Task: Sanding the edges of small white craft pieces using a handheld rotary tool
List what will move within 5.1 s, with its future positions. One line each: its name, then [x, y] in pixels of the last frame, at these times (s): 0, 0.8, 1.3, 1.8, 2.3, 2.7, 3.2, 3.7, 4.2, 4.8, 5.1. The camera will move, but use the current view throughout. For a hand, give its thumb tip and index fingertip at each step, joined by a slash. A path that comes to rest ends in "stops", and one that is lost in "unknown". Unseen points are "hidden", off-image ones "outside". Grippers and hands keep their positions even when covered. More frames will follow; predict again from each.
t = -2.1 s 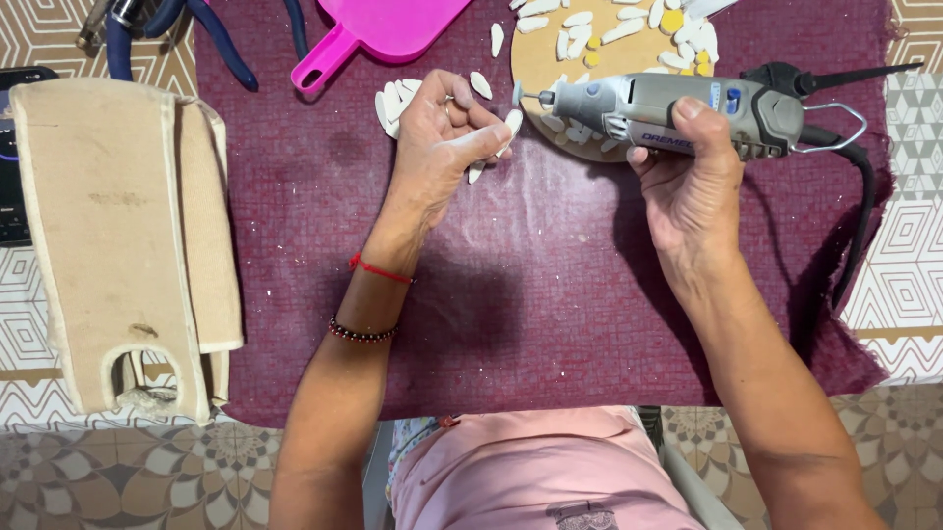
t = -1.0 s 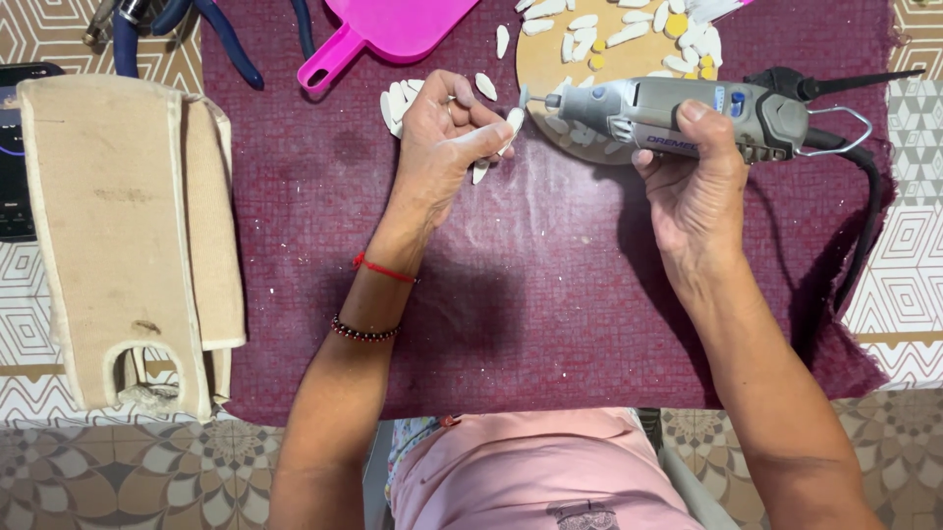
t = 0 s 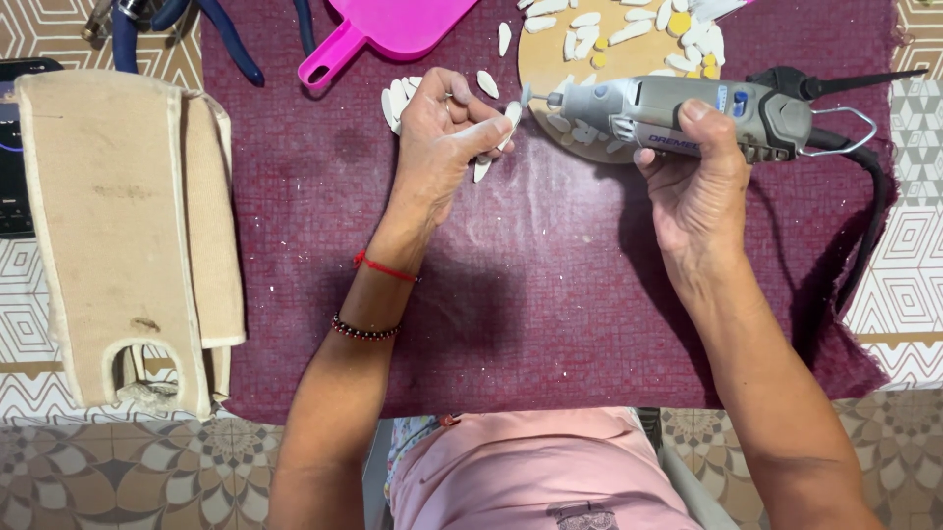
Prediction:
left hand: [510, 125]/[469, 104] [515, 117]/[506, 92] [514, 122]/[480, 98] [513, 123]/[475, 98] [512, 123]/[472, 99] [510, 122]/[469, 99] [508, 118]/[464, 100] [506, 117]/[462, 100] [504, 113]/[458, 100] [500, 108]/[449, 99] [493, 105]/[443, 97]
right hand: [686, 108]/[684, 102] [695, 116]/[693, 98] [682, 120]/[695, 85] [681, 119]/[689, 91] [680, 118]/[689, 89] [680, 116]/[679, 102] [680, 116]/[678, 97] [680, 116]/[681, 99] [679, 115]/[677, 103] stops

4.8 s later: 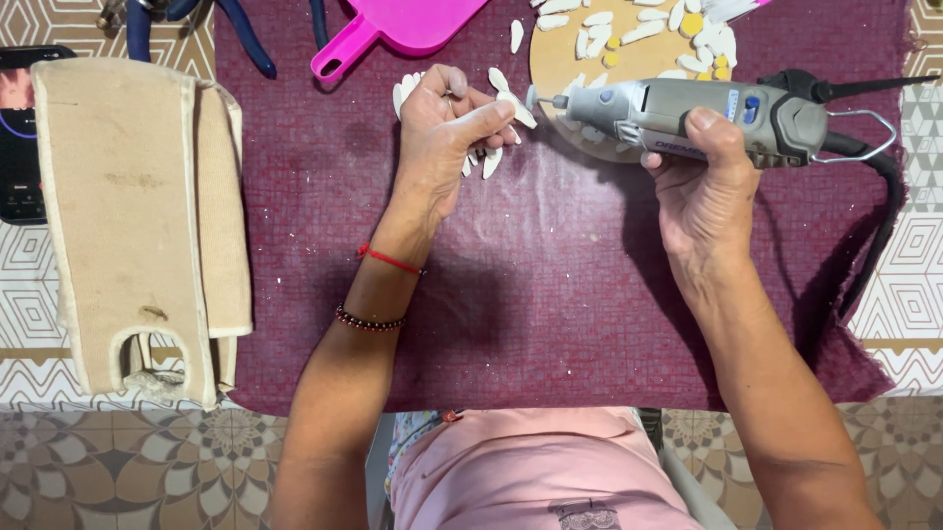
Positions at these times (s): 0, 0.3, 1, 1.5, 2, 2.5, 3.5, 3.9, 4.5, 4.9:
gray Dremel rotary tool: [688, 116] [687, 117] [687, 118] [688, 116] [683, 117] [769, 83] [688, 174] [678, 171] [678, 168] [704, 151]
white petal-shaped craft piece: [517, 109] [511, 106] [513, 109] [525, 122] [531, 132] [524, 88] [523, 93] [519, 96] [531, 91] [529, 94]
left hand: [513, 106]/[461, 96] [505, 103]/[456, 94] [509, 106]/[453, 94] [519, 116]/[467, 97] [525, 130]/[476, 101] [523, 105]/[512, 89] [526, 110]/[509, 110] [523, 108]/[509, 107] [523, 109]/[510, 110] [530, 107]/[514, 112]
right hand: [694, 118]/[691, 108] [693, 117]/[688, 108] [693, 116]/[689, 103] [695, 115]/[692, 98] [688, 116]/[686, 100] [873, 98]/[801, 62] [690, 215]/[741, 137] [681, 211]/[729, 136] [684, 203]/[728, 131] [724, 184]/[761, 126]

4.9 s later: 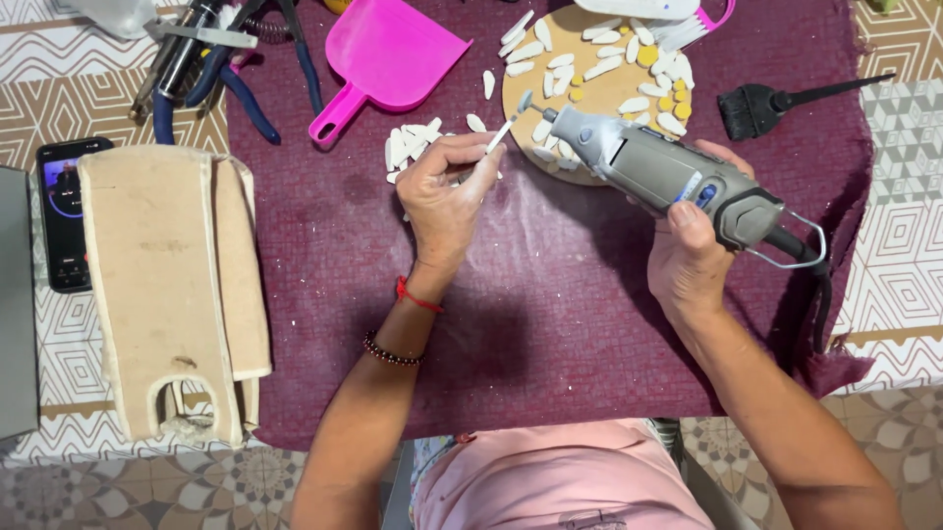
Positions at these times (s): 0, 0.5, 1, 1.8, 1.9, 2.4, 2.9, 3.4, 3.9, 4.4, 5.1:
gray Dremel rotary tool: [663, 172] [664, 167] [662, 166] [662, 165] [663, 165] [664, 164] [669, 159] [653, 165] stops
left hand: [502, 148]/[488, 155] [502, 149]/[488, 154] [502, 149]/[488, 152] [504, 150]/[490, 153] [503, 150]/[489, 154] [503, 152]/[491, 155] [484, 156]/[467, 158] stops
right hand: [681, 201]/[713, 144] [682, 190]/[709, 140] [686, 180]/[695, 150] [688, 180]/[688, 147] [688, 178]/[689, 148] [685, 177]/[683, 152] [705, 176]/[690, 150] [687, 177]/[670, 158] [686, 174]/[661, 158] [680, 175]/[657, 164] [691, 169]/[667, 160]

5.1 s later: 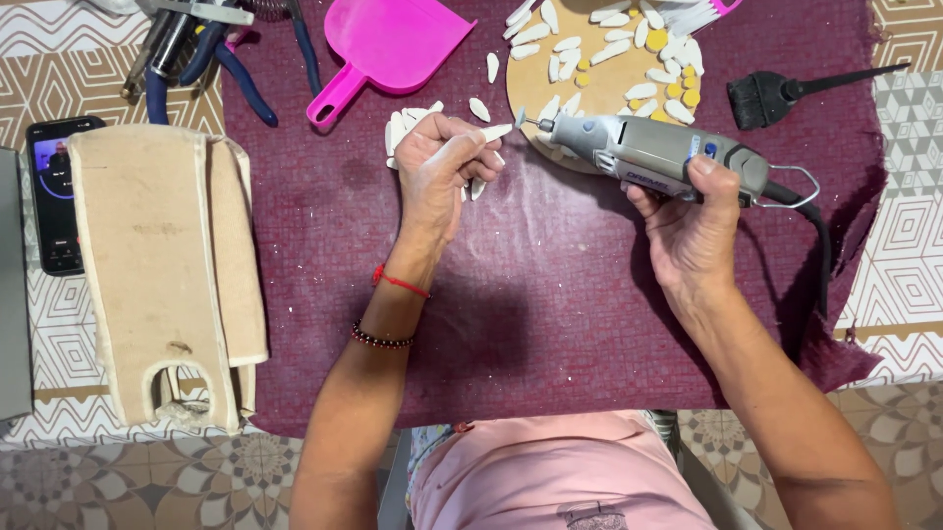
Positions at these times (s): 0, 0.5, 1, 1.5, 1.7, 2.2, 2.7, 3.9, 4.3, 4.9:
gray Dremel rotary tool: [659, 155] [679, 145] [665, 149] [668, 149] [666, 151] [673, 147] [702, 143] [672, 164] [672, 165] [683, 161]
white petal-shaped craft piece: [494, 132] [508, 127] [509, 131] [507, 129] [507, 129] [510, 128] [492, 135] [515, 149] stops
left hand: [484, 137]/[476, 141] [505, 137]/[496, 137] [507, 140]/[501, 142] [503, 139]/[495, 142] [504, 140]/[497, 143] [506, 140]/[497, 137] [488, 134]/[477, 119] [511, 146]/[506, 128] [513, 149]/[510, 128] [514, 149]/[509, 119]
right hand: [700, 157]/[676, 148] [723, 144]/[697, 135] [703, 147]/[688, 141] [703, 149]/[688, 143] [697, 149]/[685, 143] [702, 152]/[697, 138] [695, 162]/[735, 113] [692, 156]/[678, 150] [692, 152]/[682, 151] [710, 149]/[695, 142]

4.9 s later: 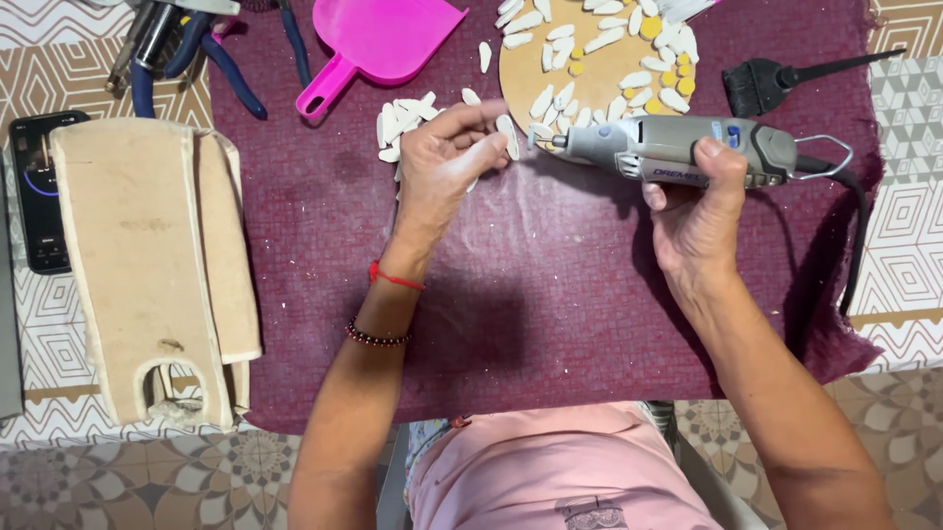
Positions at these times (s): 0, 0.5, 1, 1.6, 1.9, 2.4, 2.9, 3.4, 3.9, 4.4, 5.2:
gray Dremel rotary tool: [678, 150] [697, 150] [669, 165] [667, 162] [667, 163] [663, 162] [676, 152] [685, 145] [678, 146] [675, 152] [669, 169]
white petal-shaped craft piece: [508, 137] [523, 131] [505, 126] [506, 124] [508, 125] [505, 129] [511, 122] [502, 140] [492, 114] [507, 119] [493, 133]
left hand: [507, 140]/[502, 110] [509, 138]/[509, 141] [506, 137]/[496, 137] [504, 137]/[495, 140] [503, 137]/[496, 139] [501, 137]/[494, 139] [505, 134]/[497, 141] [505, 146]/[487, 146] [496, 127]/[486, 114] [507, 128]/[503, 115] [497, 133]/[461, 102]
right hand: [704, 137]/[689, 131] [700, 156]/[720, 137] [673, 181]/[713, 129] [665, 180]/[706, 129] [660, 181]/[703, 129] [661, 182]/[697, 129] [679, 160]/[700, 136] [695, 162]/[704, 149] [692, 160]/[687, 148] [702, 155]/[679, 143] [677, 183]/[696, 140]

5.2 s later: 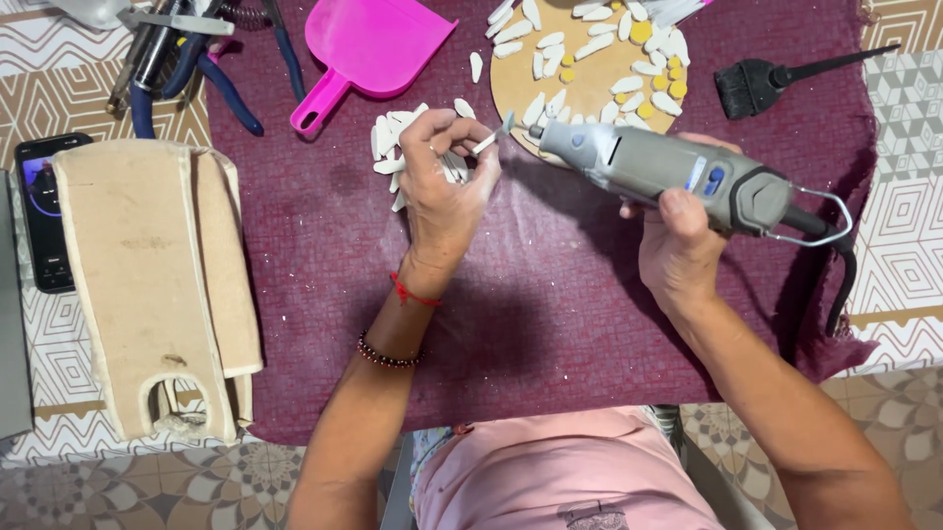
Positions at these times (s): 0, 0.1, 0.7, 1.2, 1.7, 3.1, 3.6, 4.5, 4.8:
gray Dremel rotary tool: [663, 172] [657, 173] [672, 160] [685, 146] [672, 155] [659, 165] [666, 159] [838, 101] [830, 107]
left hand: [489, 142]/[451, 114] [484, 143]/[446, 111] [490, 141]/[449, 112] [496, 137]/[491, 128] [496, 144]/[443, 101] [487, 145]/[450, 116] [486, 140]/[448, 115] [544, 102]/[547, 95] [575, 33]/[607, 7]
right hand: [670, 187]/[689, 143] [649, 200]/[665, 176] [676, 170]/[691, 149] [701, 154]/[702, 138] [682, 166]/[685, 149] [669, 167]/[676, 147] [681, 166]/[680, 151] [900, 116]/[858, 98] [882, 117]/[851, 106]

